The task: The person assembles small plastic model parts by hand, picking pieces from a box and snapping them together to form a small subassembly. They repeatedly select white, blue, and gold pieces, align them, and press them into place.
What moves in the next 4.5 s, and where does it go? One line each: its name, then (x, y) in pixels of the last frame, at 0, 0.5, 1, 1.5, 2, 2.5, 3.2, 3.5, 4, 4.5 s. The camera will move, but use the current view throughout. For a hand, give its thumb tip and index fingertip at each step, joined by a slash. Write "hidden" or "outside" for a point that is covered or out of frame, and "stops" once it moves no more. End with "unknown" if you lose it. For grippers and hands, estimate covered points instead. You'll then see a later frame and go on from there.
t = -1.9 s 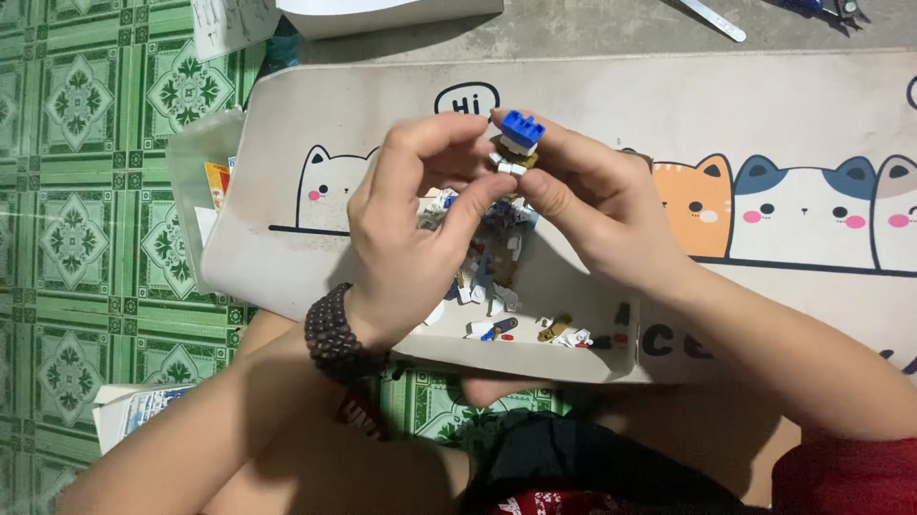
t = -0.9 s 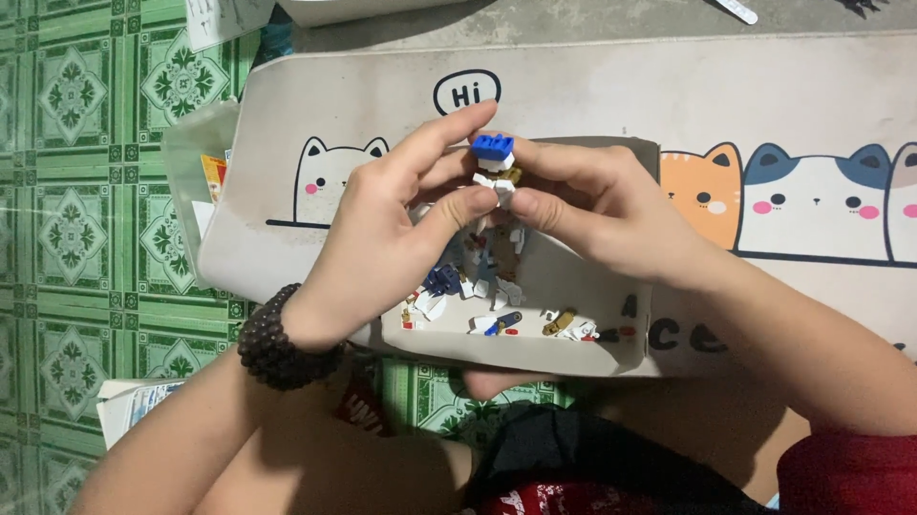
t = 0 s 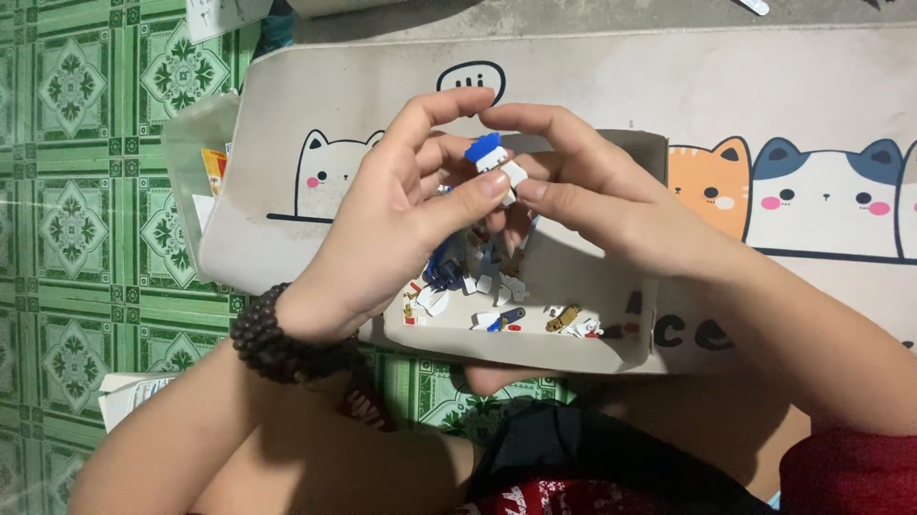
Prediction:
blue and white model part: (486, 150) (483, 139) (500, 183) (491, 215) (502, 247) (516, 278) (512, 263) hidden hidden hidden
gold and white model subassembly: (507, 177) (511, 170) (535, 201) (535, 199) (542, 230) (549, 254) (543, 237) (526, 253) (527, 268) (529, 279)
left hand: (495, 190)/(493, 101) (489, 190)/(489, 89) (519, 229)/(488, 117) (506, 235)/(525, 167) (501, 250)/(527, 193) (498, 302)/(527, 232) (496, 270)/(515, 215) (484, 255)/(515, 212) (509, 307)/(509, 247) (514, 301)/(509, 267)
right hand: (529, 190)/(483, 121) (512, 228)/(494, 123) (527, 239)/(539, 155) (533, 224)/(535, 161) (532, 234)/(528, 207) (564, 238)/(523, 198) (547, 206)/(520, 192) (523, 244)/(516, 189) (523, 235)/(517, 204) (527, 242)/(512, 224)

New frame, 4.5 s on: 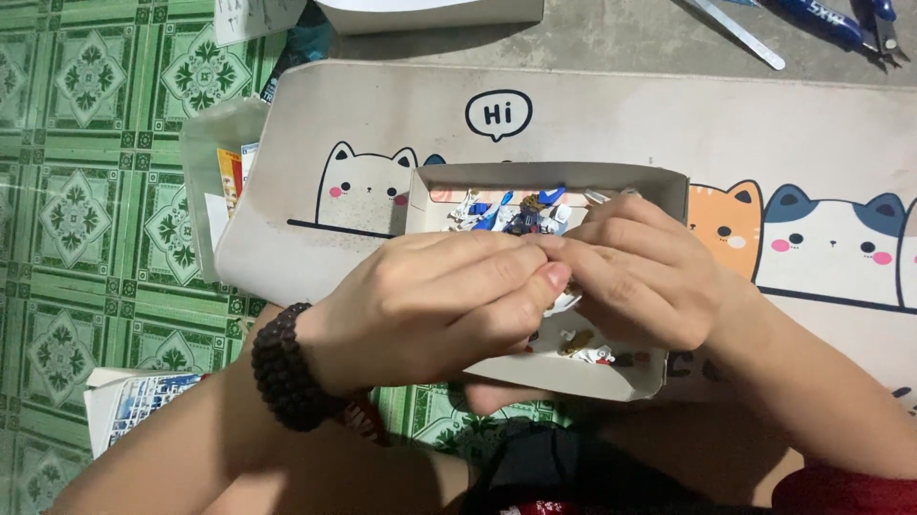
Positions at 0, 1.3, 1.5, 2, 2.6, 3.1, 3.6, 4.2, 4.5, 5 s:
blue and white model part: hidden (523, 242) (531, 248) (554, 270) (551, 267) (537, 210) (556, 212) (481, 155) (490, 182) (511, 179)
gold and white model subassembly: (563, 300) (555, 232) (553, 227) (570, 245) (568, 247) (557, 232) (544, 221) (530, 209) (552, 193) (549, 194)
left hand: (553, 322)/(552, 289) (526, 265)/(555, 195) (529, 273)/(555, 199) (535, 282)/(576, 203) (546, 272)/(581, 216) (532, 255)/(561, 201) (527, 247)/(557, 179) (476, 189)/(504, 122) (472, 202)/(507, 145) (492, 194)/(522, 174)
right hand: (555, 264)/(547, 246) (557, 254)/(560, 259) (559, 256)/(549, 241) (563, 261)/(559, 211) (562, 261)/(555, 225) (575, 236)/(542, 228) (558, 249)/(543, 215) (553, 242)/(540, 190) (567, 229)/(563, 170) (558, 226)/(561, 174)

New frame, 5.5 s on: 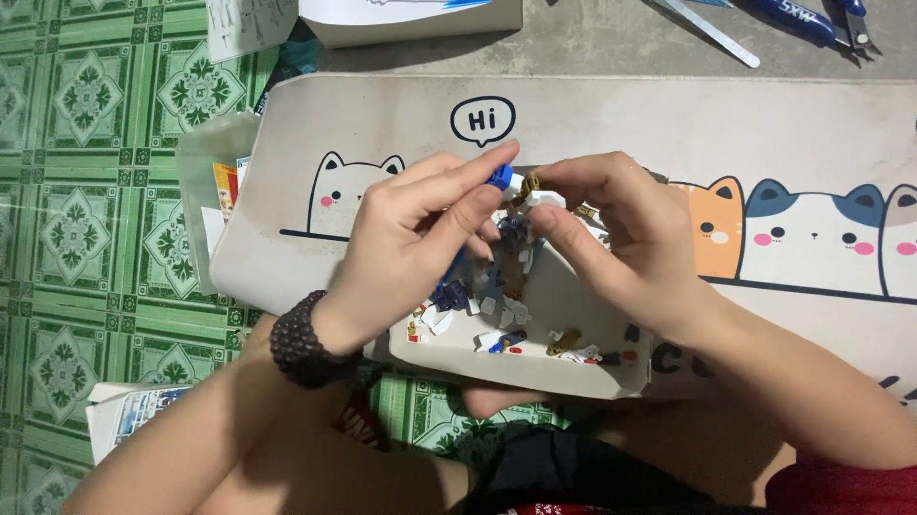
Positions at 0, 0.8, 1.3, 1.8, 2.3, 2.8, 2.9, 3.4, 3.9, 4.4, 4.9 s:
blue and white model part: (504, 180) (495, 204) (497, 217) (506, 230) (510, 230) (506, 227) (507, 228) (504, 218) (508, 169) (493, 192) (496, 216)
gold and white model subassembly: (536, 193) (530, 208) (529, 212) (532, 225) (535, 224) (532, 220) (532, 222) (530, 221) (522, 202) (509, 218) (514, 229)
left hand: (496, 203)/(517, 151) (501, 229)/(518, 176) (483, 222)/(511, 181) (490, 225)/(522, 193) (488, 232)/(520, 197) (495, 229)/(521, 195) (493, 233)/(523, 201) (494, 228)/(521, 190) (479, 206)/(509, 131) (476, 212)/(510, 170) (483, 223)/(500, 185)
right hand: (537, 222)/(540, 177) (542, 224)/(530, 193) (536, 230)/(508, 191) (540, 235)/(516, 207) (540, 234)/(513, 204) (538, 230)/(505, 204) (537, 231)/(507, 207) (548, 225)/(506, 206) (549, 212)/(512, 179) (541, 223)/(510, 197) (525, 247)/(506, 219)

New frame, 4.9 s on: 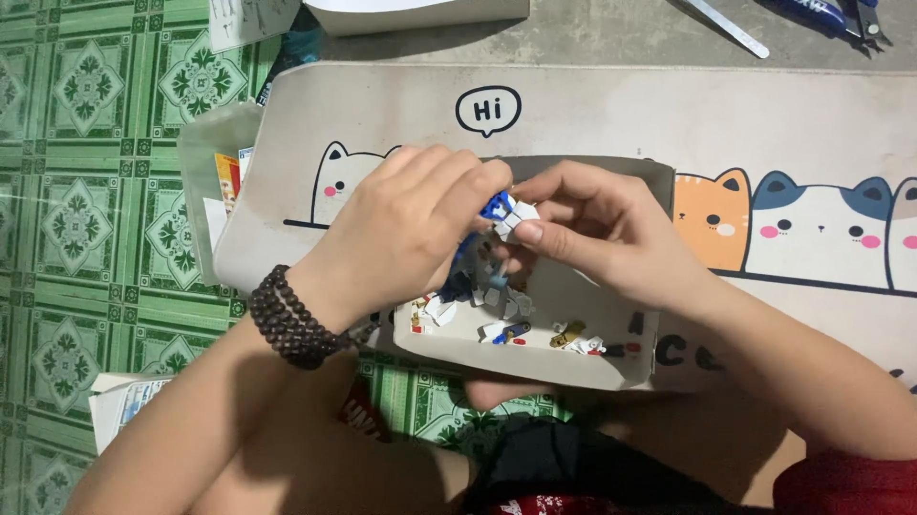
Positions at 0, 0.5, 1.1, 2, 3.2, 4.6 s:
blue and white model part: (497, 206) (496, 204) (497, 230) (508, 195) (520, 232) (537, 151)
gold and white model subassembly: (516, 219) (516, 218) (523, 236) (536, 200) (534, 222) (555, 174)
left hand: (484, 213)/(502, 174) (485, 217)/(497, 177) (503, 235)/(522, 202) (523, 203)/(498, 194) (519, 240)/(505, 220) (379, 210)/(387, 178)
right hand: (527, 238)/(508, 209) (526, 240)/(506, 209) (530, 263)/(497, 214) (539, 217)/(533, 176) (546, 248)/(517, 204) (574, 181)/(573, 159)

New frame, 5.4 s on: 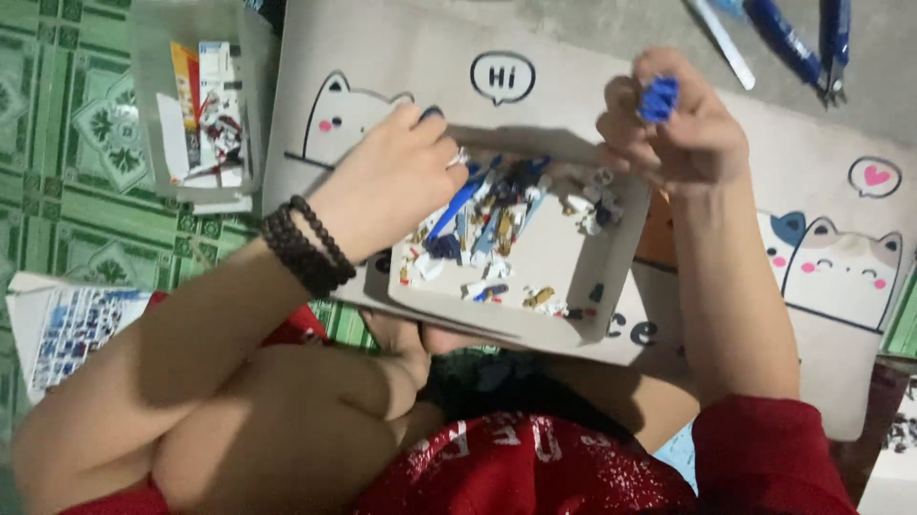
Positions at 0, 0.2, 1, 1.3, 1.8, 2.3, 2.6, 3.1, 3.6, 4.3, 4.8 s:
blue and white model part: (658, 100) (708, 81) hidden hidden outside outside outside outside outside outside outside
gold and white model subassembly: (640, 103) (687, 81) (649, 16) (642, 10) (653, 6) outside outside outside outside outside (637, 11)
white slotted armor piece: (427, 267) (427, 267) (427, 267) (454, 222) (512, 124) outside outside outside outside outside (649, 1)
left hand: (437, 183)/(440, 170) (439, 175)/(448, 156) (463, 148)/(476, 131) (437, 258)/(431, 263) (445, 244)/(434, 245) (569, 17)/outside outside outside (628, 6)/(616, 28) outside outside
right hand: (659, 126)/(643, 83) (702, 116)/(678, 58) (693, 10)/(646, 11) (681, 3)/(641, 5) outside outside outside outside outside outside (671, 11)/outside

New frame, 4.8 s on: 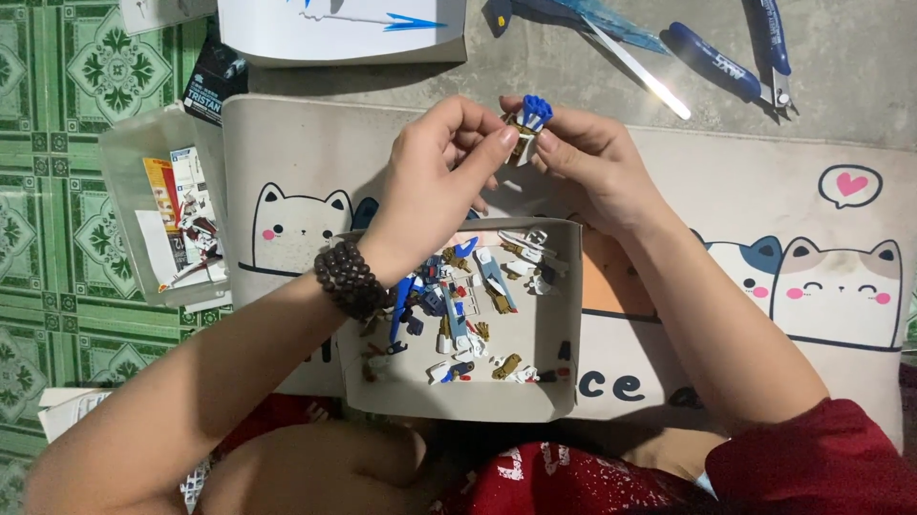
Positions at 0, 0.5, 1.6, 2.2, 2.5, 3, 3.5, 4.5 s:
blue and white model part: (533, 112) (526, 124) (519, 134) (521, 140) (518, 144) (517, 150) (515, 146) (509, 137)
gold and white model subassembly: (523, 139) (522, 153) (521, 162) (523, 168) (521, 172) (520, 172) (516, 167) (510, 168)
white slotted armor piece: (517, 149) (516, 161) (509, 167) (511, 172) (509, 174) (509, 175) (505, 169) (495, 168)
left hand: (508, 131)/(504, 137) (507, 150)/(497, 165) (455, 164)/(461, 154) (444, 279)/(450, 274) (460, 294)/(468, 289) (439, 300)/(452, 302) (399, 363)/(420, 362) (459, 357)/(482, 335)
right hand: (547, 138)/(528, 110) (534, 156)/(530, 85) (537, 160)/(517, 133) (541, 164)/(516, 136) (539, 168)/(518, 141) (537, 165)/(516, 146) (538, 163)/(522, 148) (523, 160)/(504, 120)

